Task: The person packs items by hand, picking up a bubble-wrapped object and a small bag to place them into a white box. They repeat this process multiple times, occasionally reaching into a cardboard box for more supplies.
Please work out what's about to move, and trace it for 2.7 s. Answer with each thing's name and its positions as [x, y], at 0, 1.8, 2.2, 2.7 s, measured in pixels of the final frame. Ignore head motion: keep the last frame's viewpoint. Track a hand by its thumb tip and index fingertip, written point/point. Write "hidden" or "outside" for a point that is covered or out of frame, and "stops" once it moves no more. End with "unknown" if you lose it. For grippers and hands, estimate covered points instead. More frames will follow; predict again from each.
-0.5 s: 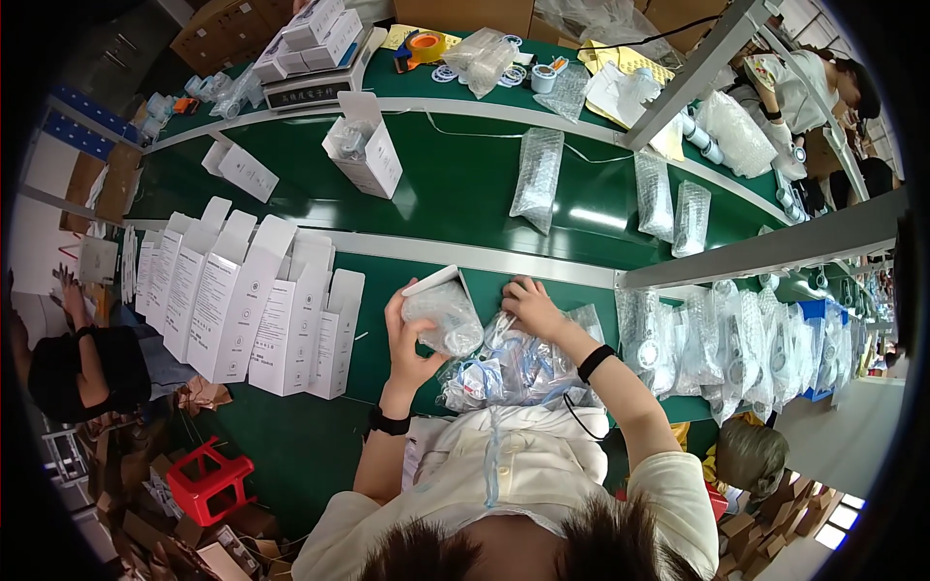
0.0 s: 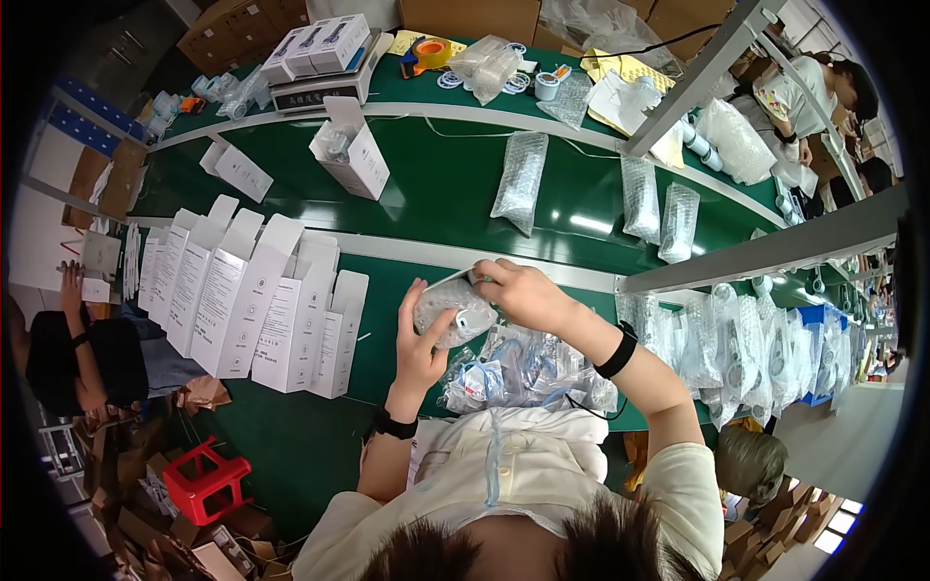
open white box: [453, 309] [575, 122] [590, 141] [590, 141]
bubble-wrapped item: [519, 180] [461, 158] [477, 206] [603, 280]
bubble-wrapped item: [679, 222] [679, 222] [649, 198] [677, 311]
left hand: [449, 335]/[452, 313] [446, 206]/[429, 177] [441, 231]/[427, 221] [575, 308]/[555, 287]
right hand: [505, 301]/[481, 291] [518, 172]/[555, 143] [603, 213]/[626, 195] [651, 339]/[655, 309]

